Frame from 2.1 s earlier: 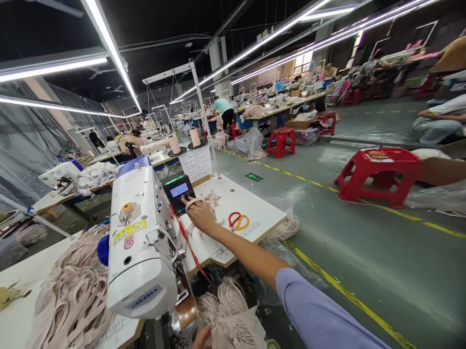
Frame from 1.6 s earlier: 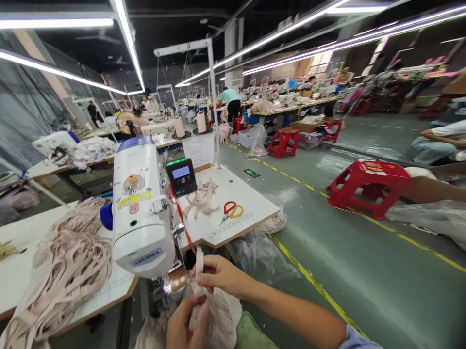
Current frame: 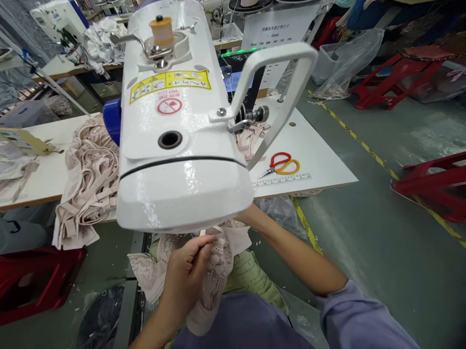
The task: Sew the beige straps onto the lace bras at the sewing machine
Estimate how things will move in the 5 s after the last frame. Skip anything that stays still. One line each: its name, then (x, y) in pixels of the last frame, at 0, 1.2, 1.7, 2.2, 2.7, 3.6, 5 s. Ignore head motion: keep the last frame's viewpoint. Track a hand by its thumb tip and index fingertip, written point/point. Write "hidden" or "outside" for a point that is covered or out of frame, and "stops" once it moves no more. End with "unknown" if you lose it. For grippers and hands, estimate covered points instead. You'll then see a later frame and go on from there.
beige lace bra with strap: (217, 264) (213, 264) (213, 264) (217, 256) (217, 246) (216, 249) (213, 243)
left hand: (208, 245)/(215, 238) (206, 233)/(212, 227) (205, 233)/(211, 228) (203, 234)/(209, 229) (200, 242)/(203, 235) (197, 241)/(197, 226) (194, 234)/(196, 226)

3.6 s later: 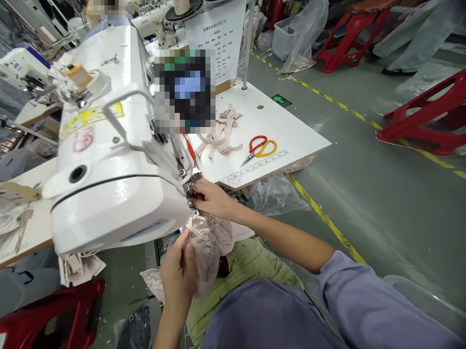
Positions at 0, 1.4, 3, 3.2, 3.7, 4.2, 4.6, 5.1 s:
beige lace bra with strap: (208, 247) (204, 243) (200, 260) (216, 307) (235, 285) (231, 272) (231, 276) (239, 293)
left hand: (189, 245)/(188, 231) (184, 239)/(187, 231) (190, 241)/(190, 238) (211, 286)/(231, 271) (204, 291)/(203, 293) (160, 278)/(160, 268) (205, 271)/(210, 266) (222, 277)/(224, 281)
right hand: (193, 200)/(192, 201) (192, 199)/(192, 199) (192, 203)/(192, 204) (198, 228)/(205, 227) (251, 202)/(248, 202) (321, 170)/(316, 179) (241, 259)/(241, 258) (229, 281)/(229, 280)

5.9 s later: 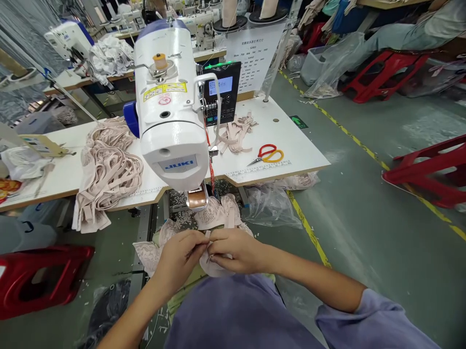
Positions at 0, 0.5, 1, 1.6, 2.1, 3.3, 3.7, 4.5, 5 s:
beige lace bra with strap: (217, 262) (214, 260) (211, 255) (208, 252) (217, 243) (216, 241) (214, 224) (206, 220) (212, 211)
left hand: (204, 245)/(211, 243) (202, 244)/(203, 249) (202, 234)/(203, 236) (201, 229)/(204, 232) (202, 230)/(206, 230) (203, 230)/(204, 237) (190, 213)/(194, 205) (176, 209)/(195, 203) (192, 209)/(198, 199)
right hand: (213, 258)/(212, 261) (209, 258)/(211, 259) (209, 243)/(212, 251) (207, 237)/(206, 242) (209, 217)/(209, 221) (210, 227)/(208, 229) (203, 199)/(208, 205) (205, 205)/(199, 200) (209, 194)/(201, 189)

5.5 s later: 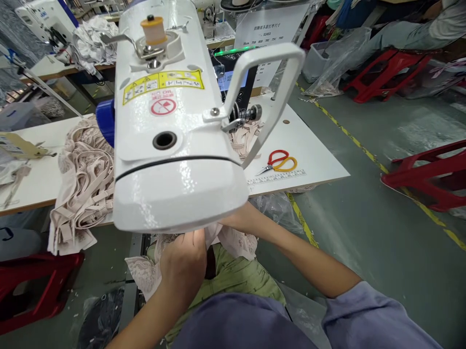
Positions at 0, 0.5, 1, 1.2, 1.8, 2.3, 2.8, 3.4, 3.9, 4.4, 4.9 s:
beige lace bra with strap: (224, 238) (229, 237) (227, 238) (230, 237) (217, 241) (186, 300) (196, 279) (204, 279) (217, 268) (231, 274) (217, 276)
red and yellow handled scissors: (279, 163) (279, 163) (279, 163) (279, 163) (279, 163) (279, 163) (279, 163) (279, 163) (279, 163) (274, 164) (255, 266)
left hand: (200, 235)/(201, 223) (198, 235)/(202, 224) (200, 237)/(203, 224) (202, 236)/(204, 221) (191, 246)/(187, 233) (165, 273)/(173, 277) (174, 260)/(182, 261) (185, 262)/(192, 260) (196, 252)/(199, 259) (202, 253)/(204, 259) (190, 252)/(196, 256)
right hand: (213, 212)/(199, 205) (212, 211)/(199, 203) (215, 211)/(201, 204) (217, 211)/(207, 208) (221, 228)/(223, 232) (177, 273)/(172, 262) (185, 275)/(186, 271) (194, 260)/(189, 250) (202, 261)/(194, 262) (284, 164)/(272, 158) (263, 282)/(252, 263)

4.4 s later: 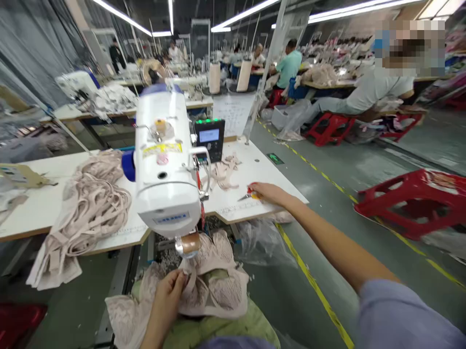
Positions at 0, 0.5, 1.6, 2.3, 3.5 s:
beige lace bra with strap: (215, 291) (201, 290) (197, 295) (202, 291) (215, 275)
red and yellow handled scissors: (253, 193) (238, 285) (211, 291) (232, 278) (248, 197)
left hand: (189, 269)/(191, 278) (179, 266)/(184, 274) (184, 269)/(188, 280) (174, 269)/(179, 271) (195, 254)/(200, 260)
right hand: (258, 192)/(249, 188) (244, 299)/(234, 279) (215, 302)/(206, 279) (235, 281)/(228, 271) (206, 236)/(208, 238)

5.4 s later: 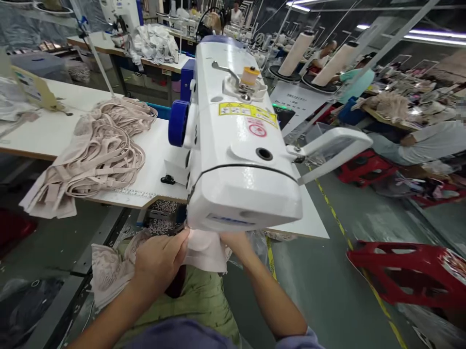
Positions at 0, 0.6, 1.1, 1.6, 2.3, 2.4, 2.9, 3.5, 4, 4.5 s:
beige lace bra with strap: (205, 250) (214, 250) (218, 247) (209, 287) (186, 331) (181, 299) (220, 311) (204, 316) (201, 317) (220, 315)
short beige strap: hidden hidden hidden hidden hidden hidden hidden (262, 248) (207, 270) (214, 271)
left hand: (186, 240)/(187, 233) (197, 241)/(197, 234) (193, 241)/(195, 233) (199, 281)/(198, 252) (148, 307)/(149, 318) (148, 264)/(146, 280) (231, 294)/(221, 305) (207, 276)/(198, 284) (206, 285)/(200, 290) (205, 287)/(201, 296)
right hand: (204, 220)/(202, 214) (215, 211)/(212, 212) (219, 209)/(217, 212) (219, 262)/(215, 258) (241, 271)/(235, 272) (245, 280)/(243, 285) (254, 214)/(246, 212) (264, 251)/(255, 248) (208, 285)/(200, 282) (212, 273)/(205, 273)

